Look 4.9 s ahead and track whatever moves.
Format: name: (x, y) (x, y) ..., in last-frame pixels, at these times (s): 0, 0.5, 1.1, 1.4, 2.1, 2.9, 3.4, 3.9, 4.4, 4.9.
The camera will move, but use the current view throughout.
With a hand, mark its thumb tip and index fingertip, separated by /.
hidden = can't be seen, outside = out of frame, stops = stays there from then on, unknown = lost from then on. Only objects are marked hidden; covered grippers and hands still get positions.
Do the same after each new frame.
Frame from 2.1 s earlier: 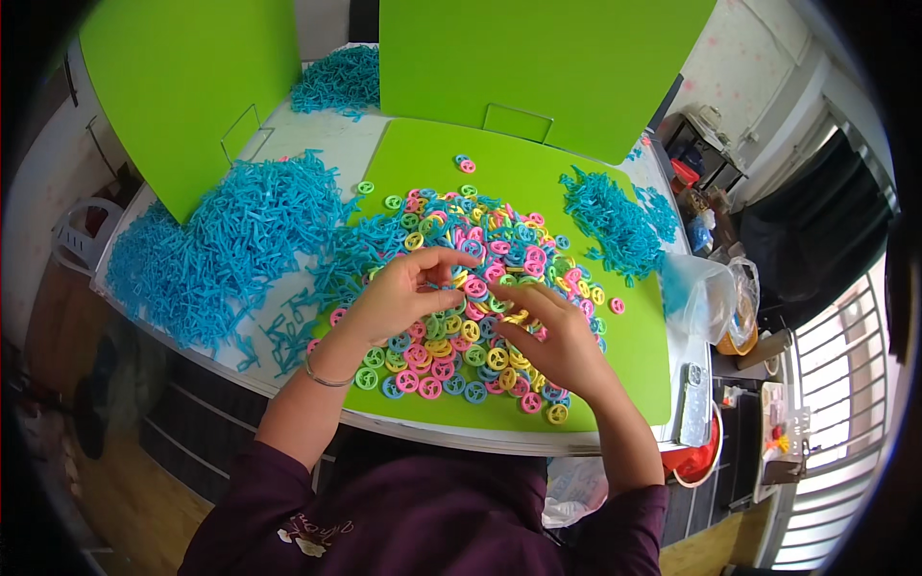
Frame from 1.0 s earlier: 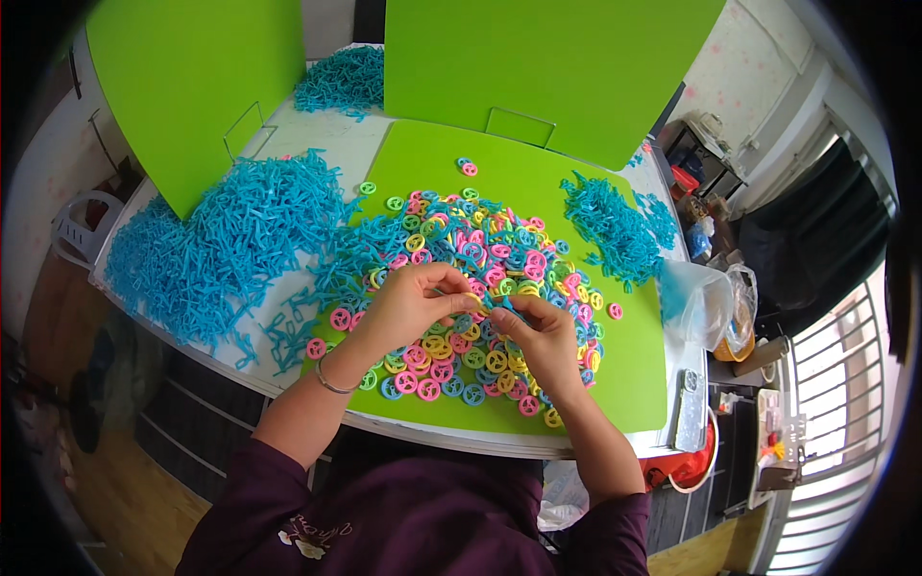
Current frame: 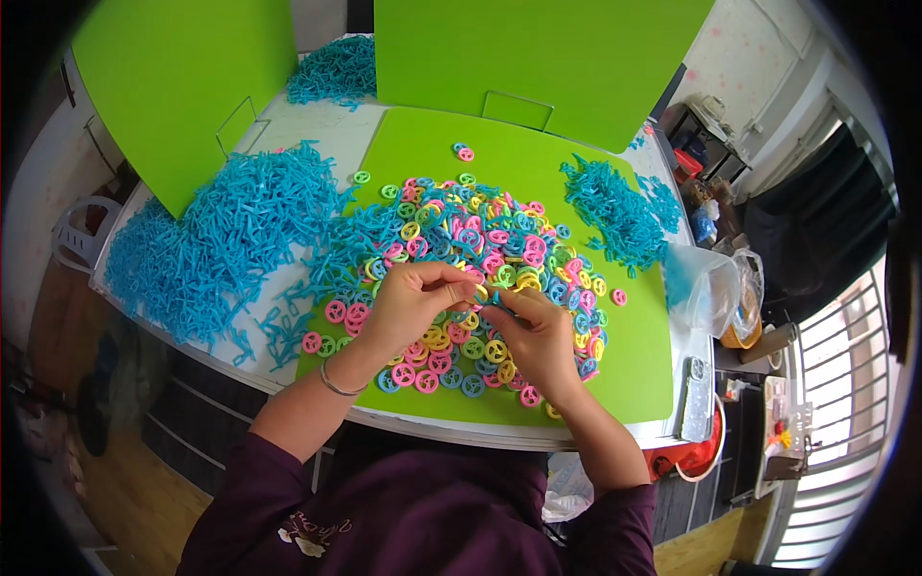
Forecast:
blue plastic clip: (494, 298) (495, 298) (517, 299) (529, 299) (505, 324) (497, 305) (504, 334) (502, 317) (501, 300) hidden
yellow plastic wheel: (480, 294) (483, 292) (481, 307) (517, 333) (504, 346) (494, 333) (499, 351) (496, 338) hidden hidden
yellow plastic wheel: hidden hidden hidden hidden (491, 288) (491, 297) (491, 297) (495, 298) (491, 292) (581, 476)
left hand: (469, 286)/(477, 280) (473, 287)/(478, 282) (479, 298)/(488, 293) (465, 324)/(467, 309) (479, 291)/(486, 284) (473, 299)/(482, 295) (481, 296)/(483, 295) (482, 303)/(488, 297) (484, 305)/(487, 277) (422, 287)/(424, 272)
right hand: (489, 314)/(495, 294) (493, 308)/(496, 285) (511, 333)/(491, 319) (522, 307)/(519, 291) (506, 295)/(498, 297) (502, 302)/(507, 295) (497, 311)/(500, 289) (499, 308)/(508, 282) (505, 310)/(499, 288) (596, 480)/(582, 472)

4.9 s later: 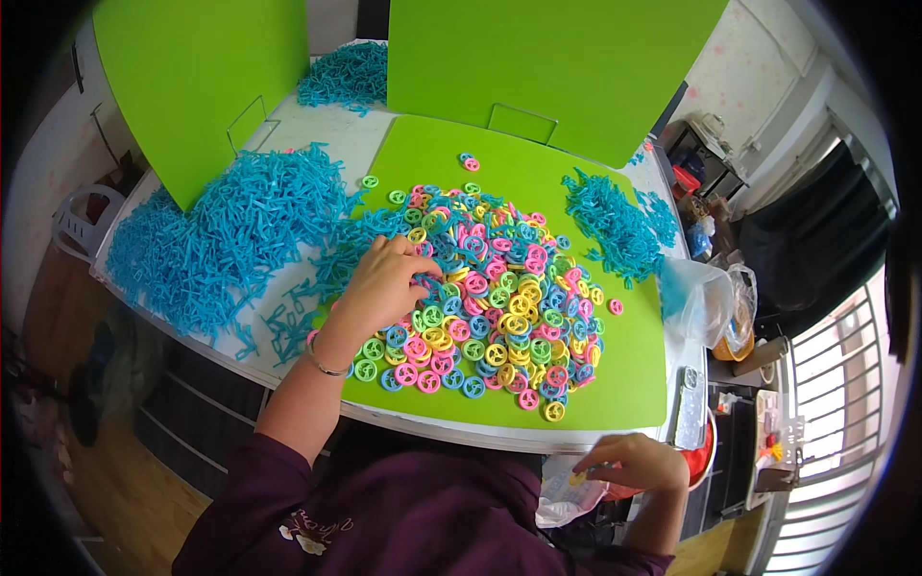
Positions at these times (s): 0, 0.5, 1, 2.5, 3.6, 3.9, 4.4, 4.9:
blue plastic clip: hidden (481, 277) (552, 286) (505, 315) (547, 285) (550, 297) (515, 310) (534, 316)
green plastic wheel: hidden hidden (504, 287) (497, 311) (536, 321) (528, 326) (524, 340) (519, 356)
green plastic wheel: hidden hidden hidden hidden hidden (498, 285) (500, 303) (500, 310)
left hand: (426, 290)/(428, 276) (479, 288)/(473, 281) (496, 304)/(502, 287) (485, 308)/(494, 301) (490, 295)/(504, 268) (491, 290)/(506, 268) (491, 297)/(502, 284) (492, 297)/(503, 299)
right hand: (590, 482)/(577, 474) (542, 360)/(547, 326) (560, 287)/(556, 281) (500, 330)/(505, 298) (554, 287)/(542, 278) (552, 290)/(544, 280) (511, 315)/(513, 301) (521, 316)/(523, 315)

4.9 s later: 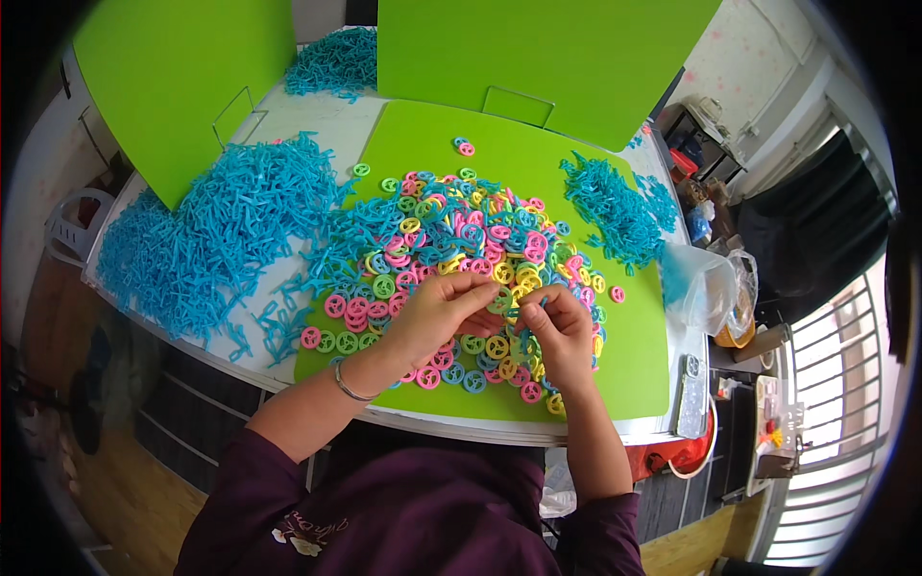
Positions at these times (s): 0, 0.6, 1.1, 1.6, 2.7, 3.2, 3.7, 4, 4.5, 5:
blue plastic clip: (536, 307) (510, 313) (516, 322) (522, 329) hidden hidden hidden hidden hidden hidden
blue plastic clip: hidden hidden hidden hidden (464, 249) (526, 282) (527, 294) (520, 298) (521, 296) (512, 299)
left hand: (492, 288)/(503, 289) (495, 301)/(502, 308) (496, 305)/(490, 318) (504, 312)/(491, 315) (462, 267)/(459, 248) (465, 288)/(463, 271) (462, 320)/(463, 300) (463, 311)/(462, 293) (466, 314)/(471, 301) (484, 290)/(495, 282)
right hand: (523, 307)/(524, 305) (511, 313)/(511, 312) (505, 309)/(507, 313) (528, 292)/(515, 298) (543, 404)/(544, 372) (516, 290)/(516, 269) (517, 300)/(516, 291) (509, 308)/(509, 294) (514, 305)/(516, 290) (503, 307)/(501, 292)

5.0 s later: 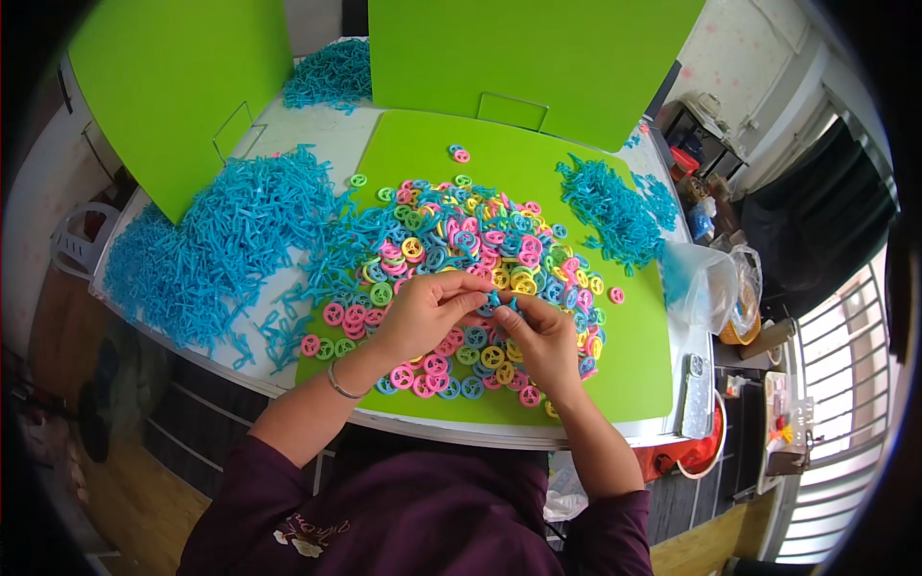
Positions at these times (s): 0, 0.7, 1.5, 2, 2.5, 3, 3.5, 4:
blue plastic clip: (509, 304) (505, 303) (506, 304) (506, 303) (490, 304) (540, 317) (514, 311) (521, 309)
blue plastic wheel: (490, 302) (488, 298) (488, 297) (493, 293) (478, 309) (527, 346) (500, 336) hidden
left hand: (479, 296)/(490, 287) (475, 290)/(485, 282) (477, 289)/(481, 288) (479, 292)/(483, 290) (470, 281)/(477, 279) (476, 325)/(479, 313) (480, 304)/(486, 307) (483, 300)/(487, 305)
right hand: (499, 312)/(498, 297) (497, 311)/(494, 291) (496, 312)/(492, 288) (501, 313)/(504, 282) (510, 326)/(504, 297) (533, 304)/(529, 295) (502, 320)/(505, 316) (508, 306)/(514, 309)

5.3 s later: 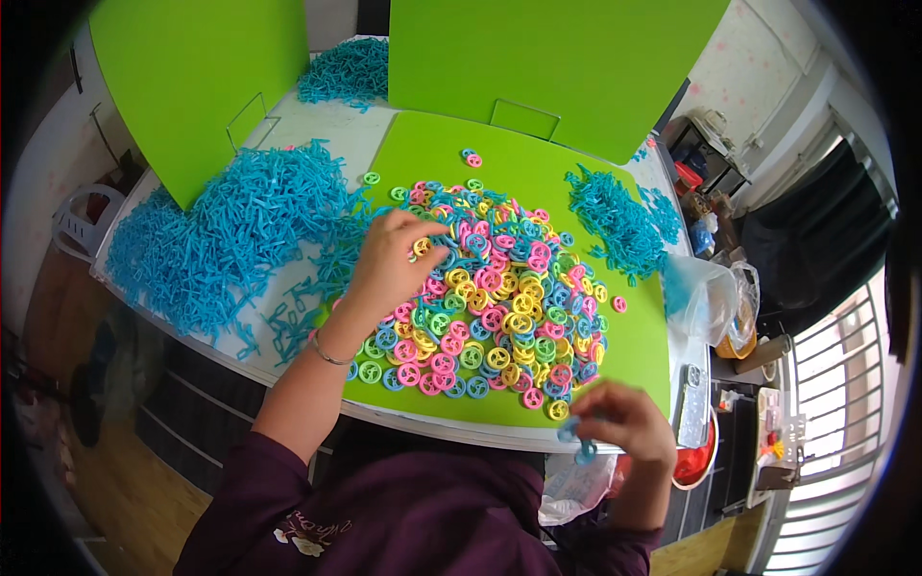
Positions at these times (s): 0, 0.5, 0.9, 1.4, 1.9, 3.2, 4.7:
blue plastic clip: hidden (484, 255) (522, 274) (528, 304) (510, 309) (532, 344) (536, 325)
blue plastic wheel: hidden hidden hidden (491, 294) (493, 316) (515, 327) (509, 307)
left hand: (442, 250)/(439, 225) (478, 273)/(474, 264) (479, 265)/(479, 253) (490, 279)/(488, 283) (496, 293)/(492, 304) (491, 323)/(510, 316) (491, 290)/(492, 294)
right hand: (581, 429)/(577, 409) (575, 407)/(581, 374) (528, 281)/(520, 271) (521, 304)/(516, 298) (507, 320)/(499, 309) (534, 321)/(525, 311) (527, 333)/(527, 315)

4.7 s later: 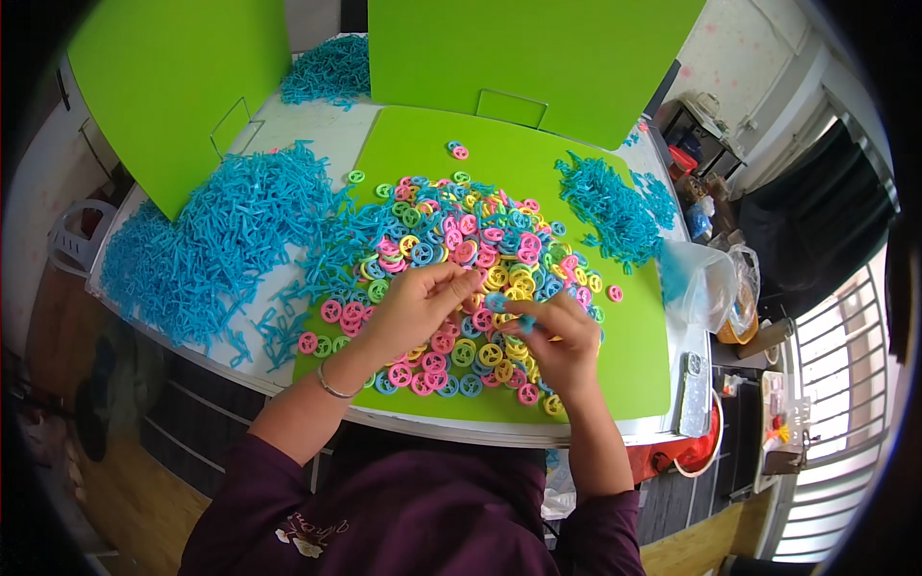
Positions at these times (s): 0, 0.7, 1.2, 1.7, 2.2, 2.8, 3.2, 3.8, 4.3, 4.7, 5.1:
blue plastic clip: (524, 320) (551, 293) (529, 293) (506, 295) (508, 303) (508, 299) (502, 306) (505, 307) (508, 308) (571, 358) hidden
blue plastic wheel: (496, 302) (534, 325) (517, 326) hidden hidden hidden hidden hidden hidden hidden hidden
blue plastic wheel: hidden (427, 256) (443, 255) (478, 279) (488, 293) (490, 286) (490, 293) (490, 297) (492, 297) (556, 352) hidden
handful of blue plastic clips: hidden hidden hidden hidden hidden hidden hidden hidden hidden (332, 202) (378, 227)
left hand: (476, 286)/(479, 290) (426, 268)/(424, 260) (440, 262)/(439, 248) (473, 286)/(484, 269) (477, 290)/(492, 274) (481, 285)/(480, 283) (482, 289)/(476, 286) (481, 293)/(480, 293) (476, 295)/(481, 284) (349, 206)/(336, 187) (382, 247)/(365, 217)
right hand: (516, 328)/(514, 310) (544, 296)/(542, 276) (523, 302)/(518, 287) (503, 307)/(509, 287) (495, 313)/(496, 297) (495, 307)/(491, 292) (493, 314)/(494, 299) (494, 317)/(499, 298) (496, 320)/(499, 293) (553, 376)/(557, 351) (594, 480)/(591, 469)

